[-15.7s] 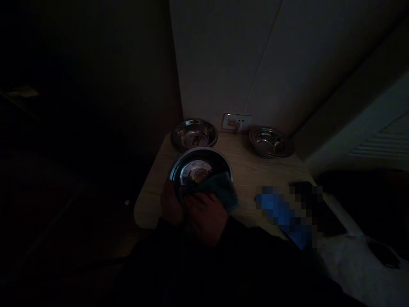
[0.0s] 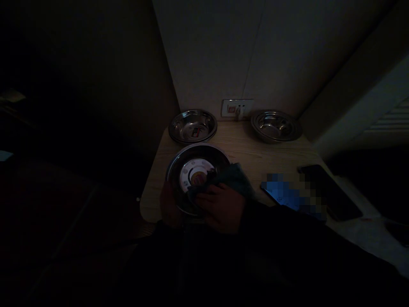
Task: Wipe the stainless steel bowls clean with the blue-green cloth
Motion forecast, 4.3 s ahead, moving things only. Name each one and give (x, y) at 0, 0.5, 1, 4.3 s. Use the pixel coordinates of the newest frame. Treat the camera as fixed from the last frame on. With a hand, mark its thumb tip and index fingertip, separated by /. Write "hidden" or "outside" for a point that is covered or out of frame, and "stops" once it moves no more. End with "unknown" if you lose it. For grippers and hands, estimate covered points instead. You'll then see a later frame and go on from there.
blue-green cloth: (224, 184) (231, 180) (234, 179) (218, 195)
right hand: (200, 216)/(190, 201) (204, 218)/(195, 202) (219, 207)/(207, 200) (201, 226)/(188, 212)

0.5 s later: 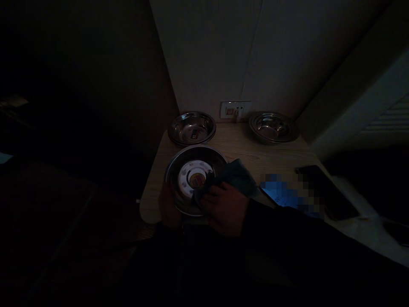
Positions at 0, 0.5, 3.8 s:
blue-green cloth: (229, 181) (232, 179) (217, 196)
right hand: (203, 219)/(194, 203) (218, 207)/(206, 201) (200, 227)/(187, 213)

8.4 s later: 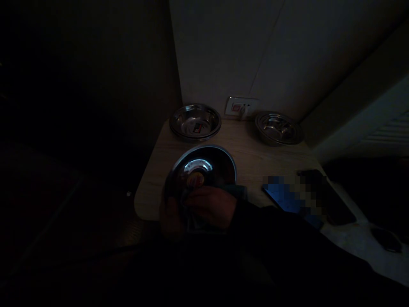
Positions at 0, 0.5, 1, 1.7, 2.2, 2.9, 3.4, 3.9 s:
stainless steel bowl with round sticker: hidden (205, 181) (209, 169) (207, 173) (205, 174) stops
blue-green cloth: (214, 198) (235, 188) (232, 191) (225, 192) (227, 196) (242, 179) (229, 192) (226, 198)
right hand: (194, 208)/(187, 205) (216, 213)/(208, 204) (209, 211)/(201, 201) (201, 212)/(195, 206) (208, 211)/(200, 207) (212, 200)/(209, 199) (205, 201)/(200, 200) (202, 204)/(195, 202)

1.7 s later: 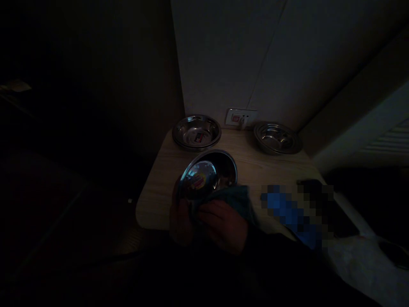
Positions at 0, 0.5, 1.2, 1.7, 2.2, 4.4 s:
blue-green cloth: (225, 201) (227, 205) (242, 188) (229, 201) (226, 208) (225, 209)
left hand: (181, 195)/(182, 179) (180, 193)/(181, 179) (185, 199)/(185, 181) (186, 200)/(183, 181) (189, 200)/(183, 185) unknown
right hand: (201, 221)/(195, 215) (207, 221)/(200, 216) (212, 209)/(210, 208) (205, 210)/(201, 209) (203, 213)/(195, 211) (201, 226)/(194, 221)

